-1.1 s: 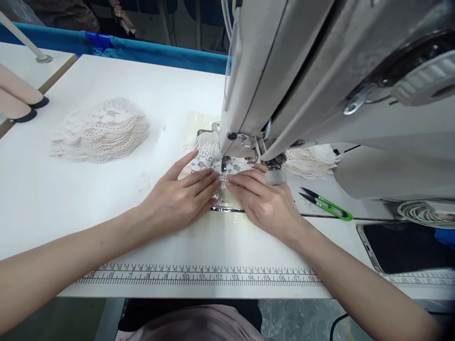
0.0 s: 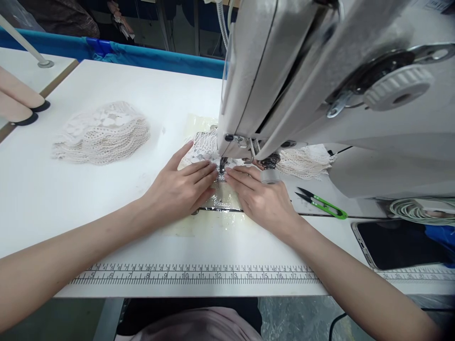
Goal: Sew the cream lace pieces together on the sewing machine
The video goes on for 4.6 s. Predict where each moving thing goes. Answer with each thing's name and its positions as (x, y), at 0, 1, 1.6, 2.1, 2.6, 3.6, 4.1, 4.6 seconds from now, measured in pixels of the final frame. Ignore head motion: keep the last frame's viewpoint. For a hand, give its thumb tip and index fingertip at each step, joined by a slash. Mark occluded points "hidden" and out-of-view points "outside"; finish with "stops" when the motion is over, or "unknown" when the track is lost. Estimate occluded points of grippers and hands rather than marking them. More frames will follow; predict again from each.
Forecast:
cream lace piece: (214, 154) (214, 151) (213, 200) (223, 201) (224, 200) (223, 188) stops
left hand: (215, 187)/(223, 177) (215, 184)/(223, 173) (206, 180)/(221, 177) (219, 198)/(224, 181) (220, 198)/(224, 178) (213, 196)/(223, 186) (212, 198)/(224, 187) (210, 194)/(224, 188)
right hand: (243, 184)/(223, 178) (242, 182)/(225, 174) (236, 191)/(218, 185) (239, 186)/(228, 173) (238, 184)/(230, 167) (240, 196)/(224, 195) (236, 201)/(222, 197) (243, 195)/(223, 191)

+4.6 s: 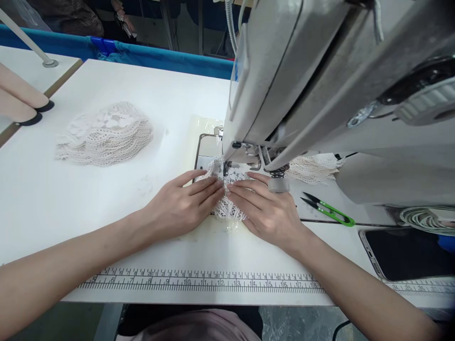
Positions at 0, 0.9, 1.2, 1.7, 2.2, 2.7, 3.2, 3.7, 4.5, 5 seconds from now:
cream lace piece: (226, 189) (225, 178) (224, 172) (222, 168) (219, 159) (216, 153) (190, 183) (199, 222) (198, 214) (194, 214)
left hand: (214, 199)/(227, 192) (217, 205)/(227, 195) (215, 199)/(226, 190) (218, 202)/(223, 187) (217, 195)/(224, 182) (218, 189)/(224, 171) (219, 220)/(227, 217) (214, 192)/(204, 193) (219, 199)/(210, 191) (200, 195)/(210, 187)
right hand: (247, 200)/(227, 196) (236, 200)/(225, 195) (239, 195)/(225, 191) (242, 193)/(228, 188) (246, 189)/(228, 182) (247, 186)/(234, 177) (253, 186)/(237, 179) (215, 213)/(218, 192) (224, 209)/(222, 187) (223, 204)/(226, 203)

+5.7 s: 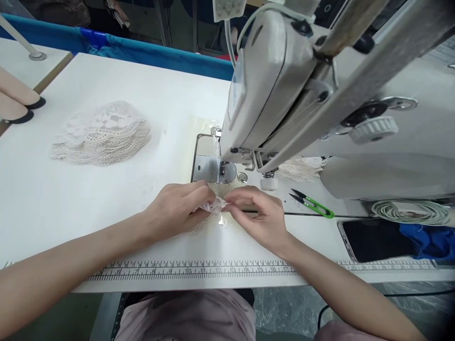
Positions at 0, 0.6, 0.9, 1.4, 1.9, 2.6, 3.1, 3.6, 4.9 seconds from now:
cream lace piece: (209, 208) (211, 216) (207, 221) (203, 212) (207, 190) (208, 181) (209, 181) (210, 179) (213, 179)
left hand: (205, 199)/(207, 206) (211, 204)/(210, 208) (206, 205)/(222, 208) (214, 193)/(213, 179) (219, 205)/(224, 190) (223, 197)/(228, 180) (224, 199)/(229, 181) (225, 207)/(228, 185) (216, 184)/(208, 189)
right hand: (230, 203)/(227, 200) (228, 212)/(226, 212) (234, 230)/(228, 230) (226, 187)/(222, 191) (232, 181)/(227, 181) (238, 189)/(227, 179) (239, 188)/(230, 182) (240, 188)/(227, 181) (232, 183)/(226, 182)

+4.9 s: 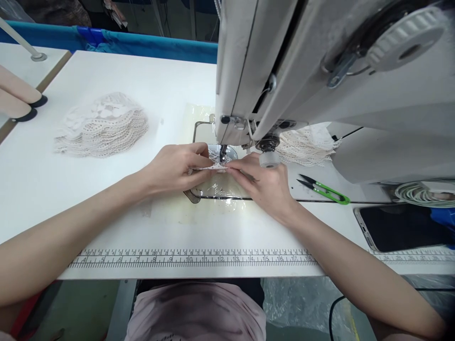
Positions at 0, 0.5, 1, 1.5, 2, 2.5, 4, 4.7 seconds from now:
cream lace piece: (212, 166) (210, 164) (210, 159) (206, 151) (205, 148) (203, 142) (223, 175) (231, 177)
left hand: (215, 170)/(207, 177) (213, 186)/(222, 177) (210, 182)/(225, 175) (212, 184)/(224, 175) (212, 184)/(223, 175) (217, 177)/(223, 167) (208, 172)/(224, 173) (211, 184)/(228, 178)
right hand: (231, 167)/(226, 168) (235, 177)/(228, 184) (236, 173)/(227, 177) (229, 180)/(225, 173) (229, 179)/(224, 172) (227, 175)/(226, 164) (237, 175)/(236, 172) (245, 169)/(230, 160)

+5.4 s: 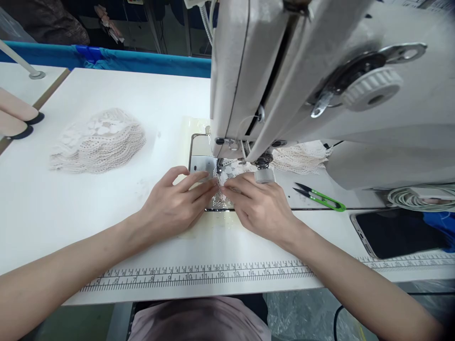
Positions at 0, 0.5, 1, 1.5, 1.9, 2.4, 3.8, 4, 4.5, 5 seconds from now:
cream lace piece: (235, 173) (233, 172) (232, 169) (231, 169) (230, 168) (230, 169) (225, 163) (228, 164) (211, 200) (171, 226)
left hand: (206, 196)/(222, 190) (207, 194)/(220, 188) (207, 188)/(220, 182) (204, 191)/(218, 186) (206, 186)/(217, 180) (205, 186)/(215, 181) (205, 177)/(216, 169) (205, 177)/(216, 169) (202, 185)/(203, 185) (84, 265)/(117, 272)
right hand: (238, 193)/(222, 191) (237, 192)/(223, 191) (237, 187)/(222, 183) (237, 190)/(225, 188) (237, 187)/(223, 184) (239, 188)/(222, 185) (235, 181)/(226, 170) (234, 178)/(230, 166) (233, 207)/(232, 204) (185, 212)/(167, 214)

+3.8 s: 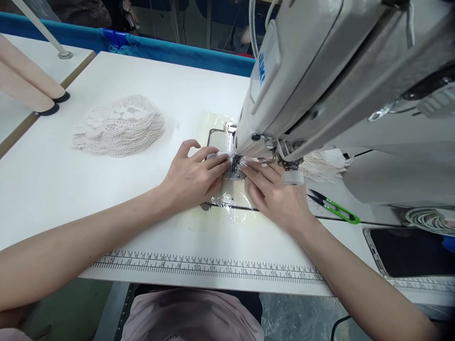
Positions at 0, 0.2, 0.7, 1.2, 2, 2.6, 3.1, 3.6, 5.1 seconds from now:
cream lace piece: (243, 161) (247, 162) (231, 196) (192, 217) (72, 121) (123, 122) stops
cream lace piece: hidden hidden hidden hidden hidden hidden hidden (315, 156) (225, 224)
left hand: (222, 172)/(233, 165) (223, 173)/(233, 166) (226, 179)/(224, 179) (122, 241)/(147, 252) (33, 75)/(71, 104) (101, 101)/(96, 81) (83, 115)/(73, 92) (171, 162)/(184, 124) (228, 195)/(217, 196)
right hand: (252, 180)/(243, 168) (251, 176)/(247, 164) (256, 205)/(252, 202) (204, 204)/(186, 203) (91, 131)/(75, 92) (149, 121)/(145, 106) (197, 183)/(171, 162) (342, 181)/(322, 170) (239, 199)/(238, 198)

